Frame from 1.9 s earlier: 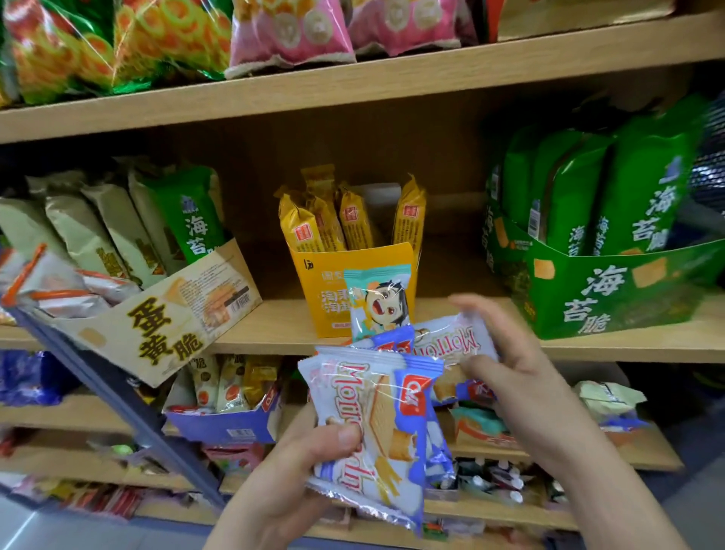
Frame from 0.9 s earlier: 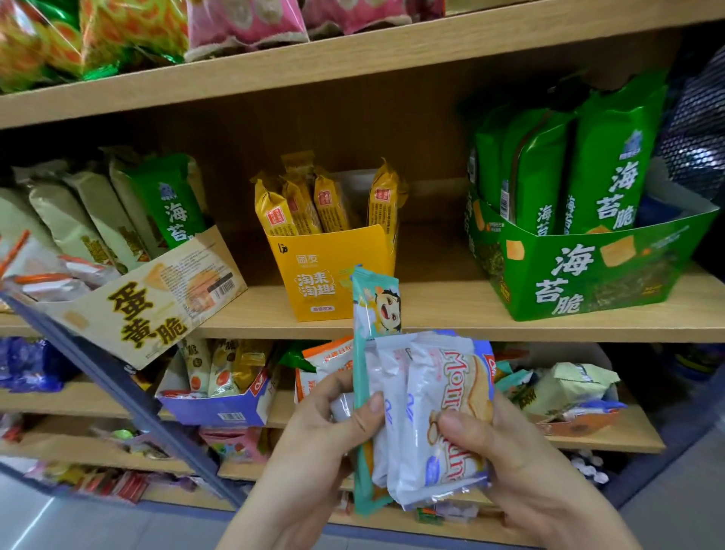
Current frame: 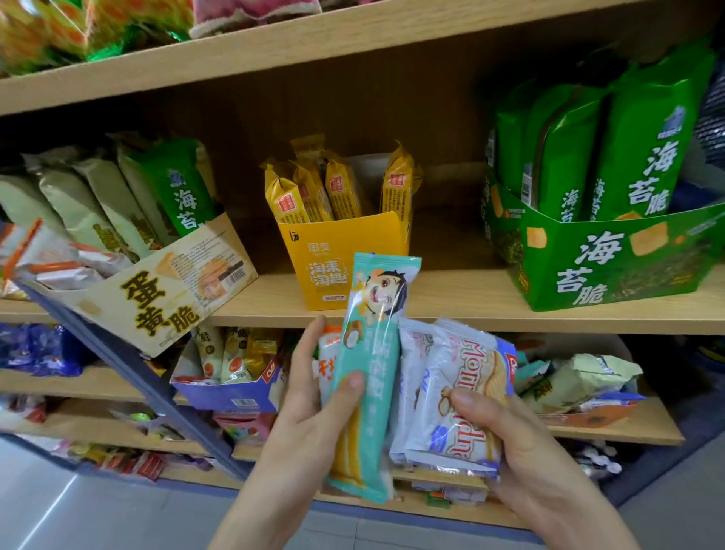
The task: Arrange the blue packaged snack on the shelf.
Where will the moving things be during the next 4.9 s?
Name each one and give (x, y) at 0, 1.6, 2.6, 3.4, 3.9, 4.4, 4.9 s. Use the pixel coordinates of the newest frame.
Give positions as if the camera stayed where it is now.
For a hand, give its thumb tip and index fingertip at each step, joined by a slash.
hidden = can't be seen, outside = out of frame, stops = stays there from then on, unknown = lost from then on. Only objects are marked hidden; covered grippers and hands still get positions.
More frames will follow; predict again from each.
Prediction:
bunch of blue and white wafer packs: (455, 397) (94, 351) (127, 351) (157, 314) (231, 343) (266, 384) (177, 359)
single blue and white wafer pack: hidden hidden hidden (124, 286) (201, 312) (236, 355) (153, 330)
long teal cartoon snack pack: (372, 376) (16, 297) (151, 253) (94, 299) (161, 356) (219, 391) (130, 374)
white and orange snack pack: (332, 369) outside (70, 249) outside (45, 406) (80, 413) (42, 387)
beige snack display box: (153, 289) (153, 289) (180, 270) (189, 265) stops
left hand: (360, 373)/(319, 308) outside/(29, 280) (149, 265)/(149, 251) (98, 306)/(86, 279) (135, 355)/(166, 327) (170, 401)/(161, 379) (140, 349)/(138, 343)
right hand: (478, 464)/(419, 380) (77, 391)/(134, 246) (107, 373)/(174, 257) (145, 303)/(204, 272) (220, 344)/(203, 330) (263, 392)/(250, 369) (152, 425)/(206, 358)

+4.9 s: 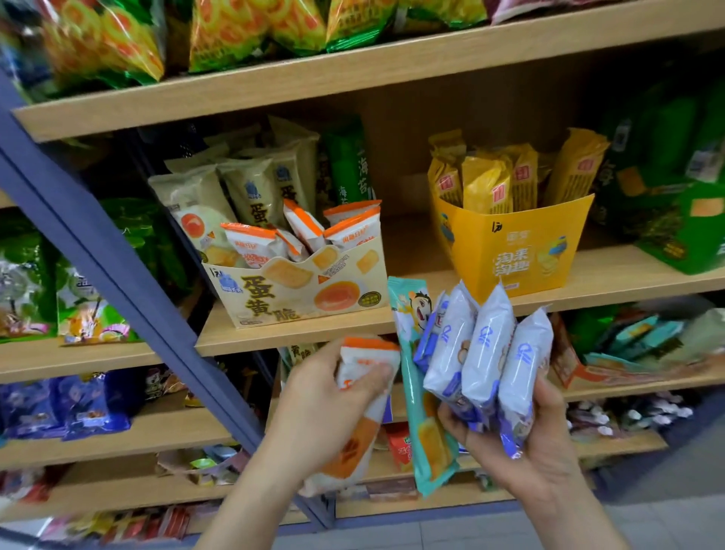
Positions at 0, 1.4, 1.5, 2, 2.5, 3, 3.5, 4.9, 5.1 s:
bunch of blue and white wafer packs: (489, 357) (640, 413) (638, 402) (624, 397) (631, 389) (597, 396) (506, 436) (317, 428) (305, 374)
single blue and white wafer pack: (432, 335) hidden hidden hidden hidden hidden hidden (382, 402) (397, 403)
long teal cartoon snack pack: (421, 386) (582, 434) (586, 426) (576, 421) (587, 411) (563, 428) (474, 378) (362, 474) (380, 440)
white and orange snack pack: (353, 414) (477, 372) (483, 372) (489, 365) (485, 362) (485, 369) stops
left hand: (386, 361)/(383, 356) (449, 367)/(455, 351) (454, 368)/(458, 350) (485, 366)/(463, 348) (478, 372)/(459, 343) (483, 364)/(480, 350) (503, 436)/(478, 401) (338, 440)/(324, 405) (310, 394)/(296, 362)
right hand: (563, 420)/(496, 354) (647, 421)/(601, 402) (650, 397)/(604, 381) (628, 394)/(592, 380) (665, 406)/(600, 382) (612, 410)/(566, 387) (537, 453)/(490, 418) (354, 422)/(351, 410) (391, 426)/(370, 407)

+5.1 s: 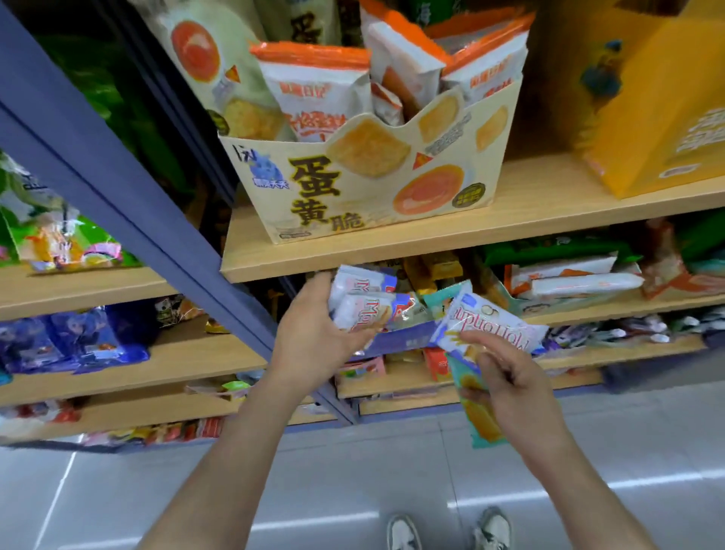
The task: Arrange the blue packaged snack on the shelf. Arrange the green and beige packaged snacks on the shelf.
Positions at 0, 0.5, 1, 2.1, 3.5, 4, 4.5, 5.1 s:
bunch of blue and white wafer packs: (368, 301) (384, 298) (385, 318) (376, 327) (366, 330) stops
single blue and white wafer pack: (489, 331) (478, 340) (416, 384) (423, 402) (486, 398) (606, 370) (660, 235) outside
long teal cartoon snack pack: (470, 374) (475, 389) (496, 348) hidden (632, 365) (664, 252) outside outside
beige snack display box: (374, 176) (374, 176) (374, 176) (374, 176) (374, 176) (374, 176) (368, 180) (379, 204)
blue snack display box: (399, 335) (399, 335) (389, 348) (395, 363) hidden hidden (408, 360) (408, 360)
left hand: (376, 324)/(354, 286) (390, 321)/(362, 282) (374, 347)/(367, 287) (378, 372)/(357, 287) (501, 398)/(485, 348) (569, 318)/(547, 252) (537, 5)/outside (435, 106)/(445, 95)
right hand: (477, 356)/(456, 337) (475, 368)/(540, 292) (431, 381)/(407, 349) (442, 406)/(421, 374) (630, 353)/(600, 355) (617, 350)/(589, 298) (671, 231)/(642, 194) outside

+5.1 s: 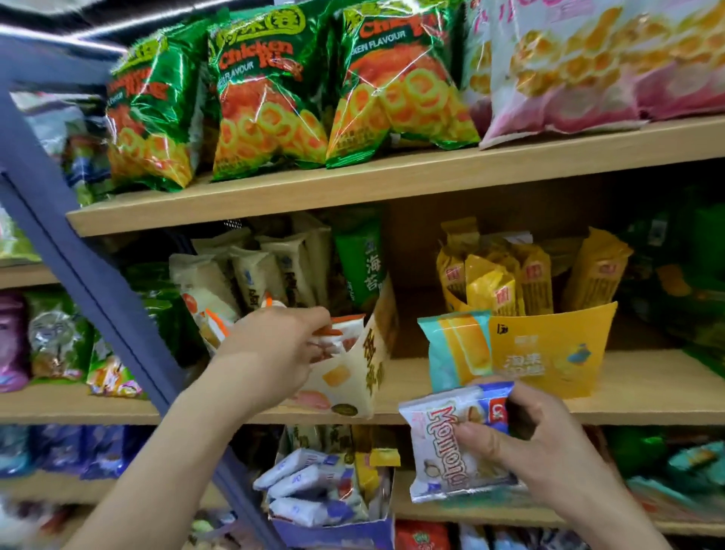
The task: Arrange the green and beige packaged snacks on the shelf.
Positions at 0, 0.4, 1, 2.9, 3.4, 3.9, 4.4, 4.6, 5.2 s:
single blue and white wafer pack: (459, 440) (439, 430) (419, 425) outside outside outside outside outside outside
long teal cartoon snack pack: (462, 363) (446, 356) (437, 395) outside outside outside outside outside outside
beige snack display box: (328, 374) (338, 382) (347, 353) stops
green seaweed snack pack: (362, 261) (362, 261) (374, 259) outside outside outside outside outside outside
green seaweed display box: (691, 306) (691, 306) (691, 306) outside outside hidden outside outside outside
left hand: (314, 340)/(321, 334) (331, 348)/(340, 312) (372, 273)/(349, 261) outside unknown
right hand: (444, 423)/(446, 391) (437, 417)/(433, 386) (426, 393)/(419, 353) outside outside outside outside outside outside

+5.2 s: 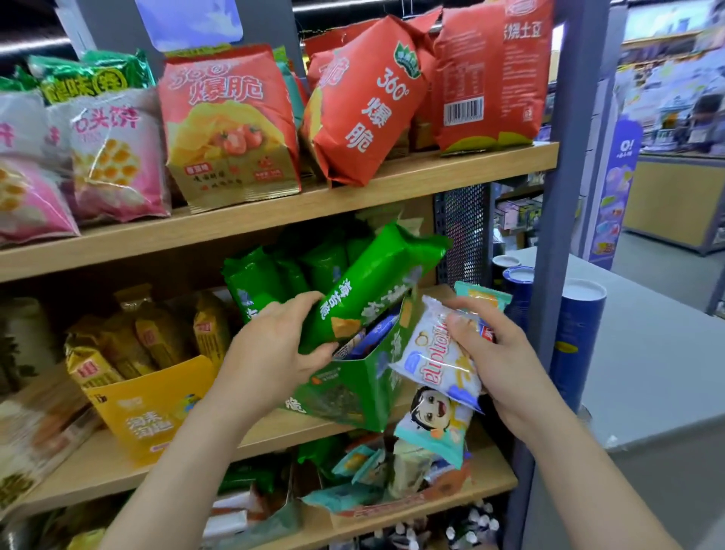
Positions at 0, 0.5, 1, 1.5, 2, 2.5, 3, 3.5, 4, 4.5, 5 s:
single blue and white wafer pack: (444, 354) (463, 363) (490, 392) (526, 400) (501, 419) (543, 402) (577, 440) (596, 414) (581, 396) (606, 417) (692, 337)
long teal cartoon snack pack: (451, 391) (474, 383) (494, 433) (560, 439) (546, 461) (523, 349) (542, 365) (566, 330) (548, 320) (567, 329) (690, 257)
green seaweed snack pack: (368, 289) (430, 286) (462, 344) (472, 354) (451, 362) (398, 364) (452, 396) (492, 371) (487, 357) (519, 355) (541, 287)
green seaweed display box: (357, 383) (324, 378) (290, 373) (379, 374) (448, 360) stops
long beige egg crisp pack: (417, 292) (417, 292) (417, 292) (417, 292) (417, 292) (417, 292) (417, 292) (427, 298) (446, 238) (367, 387) (433, 357)
long beige egg crisp pack: hidden (450, 273) (450, 273) (450, 273) (450, 273) (450, 273) (450, 273) (450, 273) (450, 273) (450, 273) (465, 281)
left hand: (338, 335)/(323, 281) (387, 354)/(364, 291) (414, 359)/(402, 302) (358, 378)/(362, 352) (485, 411)/(449, 301) (412, 392)/(404, 325) (468, 409)/(498, 355) (437, 279)/(419, 259) (444, 194)/(439, 170) (461, 281)/(464, 231) (459, 245)/(468, 229)
right hand: (447, 319)/(441, 303) (444, 331)/(434, 309) (462, 346)/(457, 327) (464, 353)/(477, 338) (422, 364)/(444, 339) (533, 392)/(495, 307) (564, 428)/(494, 333) (550, 405)/(533, 337) (535, 387)/(523, 327) (543, 404)/(556, 297) (621, 325)/(648, 258)

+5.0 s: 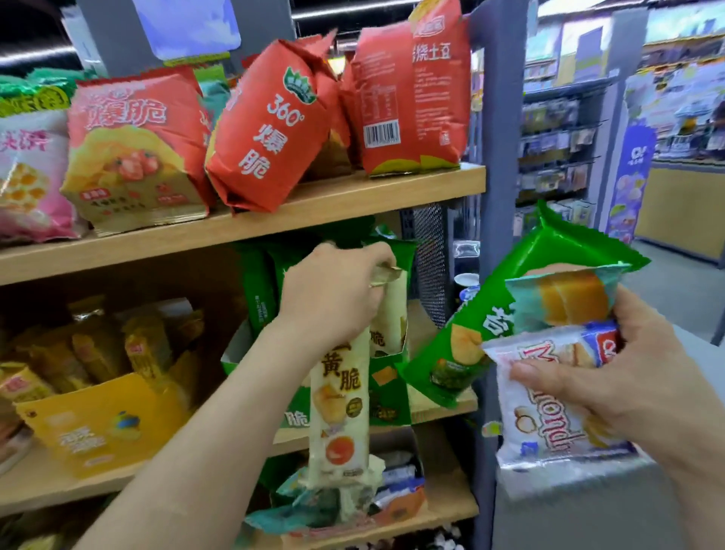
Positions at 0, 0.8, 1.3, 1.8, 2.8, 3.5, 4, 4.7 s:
single blue and white wafer pack: (561, 397) (573, 355) (532, 339) (477, 328) (370, 459) outside outside outside
long teal cartoon snack pack: (566, 306) (594, 275) (554, 260) (444, 266) (333, 364) outside outside outside
green seaweed snack pack: (510, 306) (481, 281) (461, 259) (405, 256) (388, 285) (388, 285) hidden hidden
long beige egg crisp pack: (340, 391) (377, 404) (348, 395) (291, 387) outside outside outside outside
long beige egg crisp pack: (389, 308) (377, 288) (354, 285) (281, 267) (144, 382) outside outside outside
left hand: (385, 270)/(398, 252) (385, 258)/(347, 251) (335, 265)/(307, 283) (242, 273)/(209, 271) (84, 333)/(16, 342) outside outside outside
right hand: (493, 378)/(531, 303) (540, 347)/(561, 277) (499, 328)/(524, 266) (427, 325)/(425, 239) (326, 465)/(304, 332) outside outside outside

